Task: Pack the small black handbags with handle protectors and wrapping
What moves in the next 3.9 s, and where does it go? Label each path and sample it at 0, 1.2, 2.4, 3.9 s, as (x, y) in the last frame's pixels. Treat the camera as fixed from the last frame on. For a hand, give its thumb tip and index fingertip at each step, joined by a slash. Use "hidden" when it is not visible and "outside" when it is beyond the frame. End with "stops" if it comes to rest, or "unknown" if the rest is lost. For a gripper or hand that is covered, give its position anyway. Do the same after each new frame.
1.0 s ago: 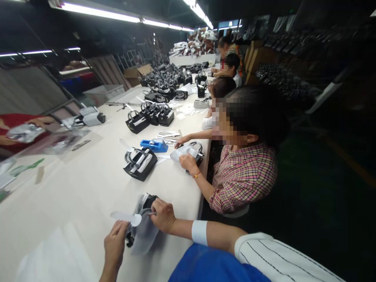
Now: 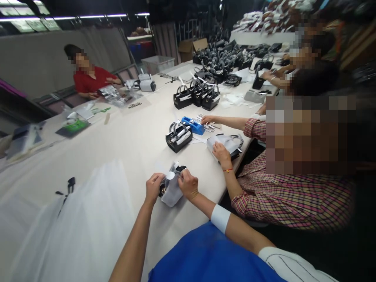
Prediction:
white foam wrapping sheet: (172, 191) (167, 194) (171, 192) (149, 178)
left hand: (161, 176)/(163, 178) (160, 176)/(162, 178) (162, 178)/(162, 179) (142, 179)/(146, 180)
right hand: (179, 177)/(179, 179) (163, 200)/(168, 177) (172, 186)/(170, 184) (192, 191)/(185, 185)

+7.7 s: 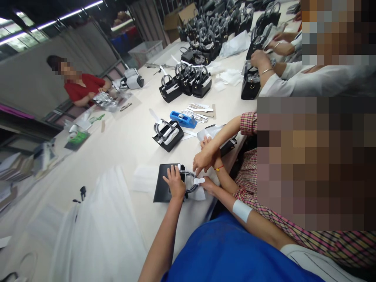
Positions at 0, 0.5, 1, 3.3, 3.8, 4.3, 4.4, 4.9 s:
small black handbag: (170, 183) (167, 185) (167, 185) (163, 180) stops
white foam wrapping sheet: hidden (146, 178) (189, 192) (183, 185) (180, 184) (178, 184) (178, 182) (180, 180)
left hand: (177, 180)/(176, 166) (174, 183)/(176, 168) (173, 184)/(175, 169) (170, 180)/(173, 166) (171, 181)/(172, 165) (172, 180)/(171, 182) (171, 180)/(172, 181) (173, 177)/(175, 177)

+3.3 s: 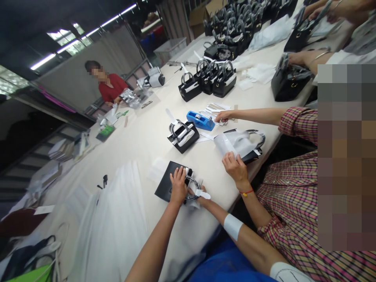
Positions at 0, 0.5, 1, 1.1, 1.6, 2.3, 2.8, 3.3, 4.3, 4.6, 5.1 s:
small black handbag: (174, 184) (174, 183) (174, 184) (174, 183) (176, 183) (175, 185) (173, 185) (172, 188) (166, 187) (165, 189) (168, 190)
white foam wrapping sheet: (194, 193) (192, 191) (189, 190) (189, 189) (191, 186) (189, 185) (184, 189) (184, 193) (172, 183) (172, 187) (175, 191)
left hand: (181, 184)/(185, 169) (183, 185)/(185, 169) (183, 185)/(182, 187) (182, 185)/(183, 186) (185, 181)/(187, 182) (186, 190)/(186, 187) (175, 184)/(177, 183) (176, 183)/(177, 186) (163, 187)/(163, 192) (161, 189)/(164, 190) (164, 186)/(167, 188)

